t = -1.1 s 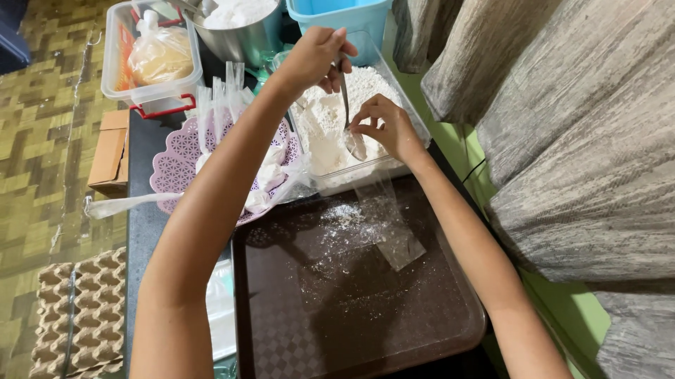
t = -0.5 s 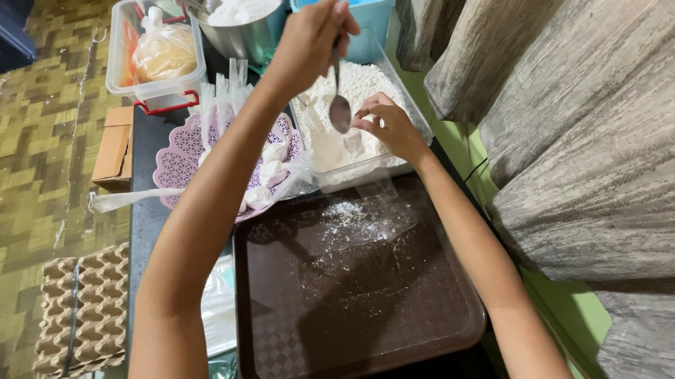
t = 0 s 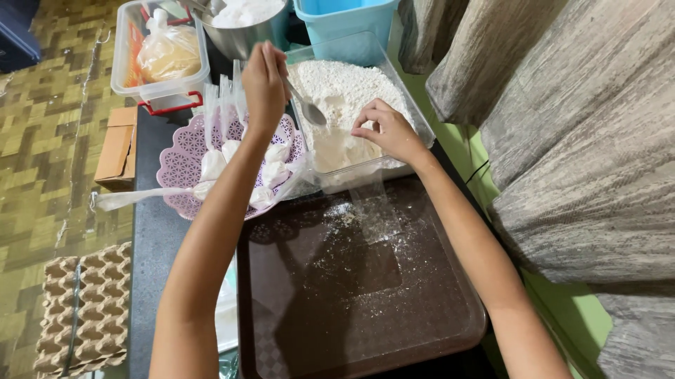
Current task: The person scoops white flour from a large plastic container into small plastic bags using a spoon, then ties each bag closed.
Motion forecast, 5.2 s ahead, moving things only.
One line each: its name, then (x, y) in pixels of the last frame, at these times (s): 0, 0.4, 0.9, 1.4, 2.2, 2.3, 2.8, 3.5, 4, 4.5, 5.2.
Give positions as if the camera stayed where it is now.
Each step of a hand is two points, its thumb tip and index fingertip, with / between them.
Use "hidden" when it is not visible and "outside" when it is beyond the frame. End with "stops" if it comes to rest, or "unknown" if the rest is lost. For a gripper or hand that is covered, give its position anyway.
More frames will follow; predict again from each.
metal spoon: (296, 94) (306, 109) (300, 96) (304, 97) (327, 97) (331, 95) (339, 98) (333, 94) (303, 78) (304, 106) (299, 111)
left hand: (267, 48)/(286, 62) (276, 73)/(296, 82) (253, 55)/(272, 64) (267, 45)/(283, 60) (312, 28)/(322, 53) (325, 26)/(335, 52) (351, 31)/(351, 65) (339, 31)/(341, 64) (283, 33)/(299, 52) (264, 75)/(282, 84) (256, 71)/(274, 80)
right hand: (352, 132)/(355, 132) (352, 134)/(355, 130) (350, 138)/(355, 136) (349, 141)/(356, 137) (349, 142)/(351, 138) (349, 140)/(350, 138) (348, 137)/(354, 139) (347, 140)/(355, 141) (348, 140)/(353, 135) (348, 142)/(355, 138) (348, 149)/(352, 145)

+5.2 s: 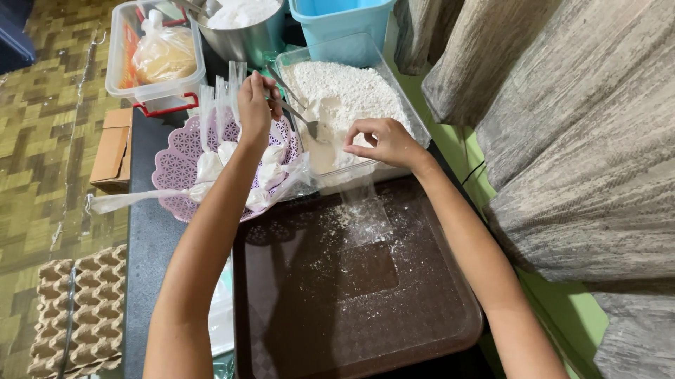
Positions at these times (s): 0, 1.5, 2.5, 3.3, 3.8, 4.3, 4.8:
metal spoon: (295, 113) (290, 104) (302, 100) (336, 103) (321, 89) (286, 84) hidden
small clear plastic bag: (359, 197) (344, 197) (342, 197) (343, 194) stops
left hand: (252, 73)/(271, 82) (235, 68)/(256, 75) (273, 34)/(288, 57) (343, 43)/(348, 74) (309, 27)/(323, 54) (238, 15)/(263, 39) (322, 50)/(321, 70)
right hand: (345, 151)/(349, 146) (341, 145)/(345, 143) (344, 148)/(342, 145) (344, 139)/(345, 138) stops

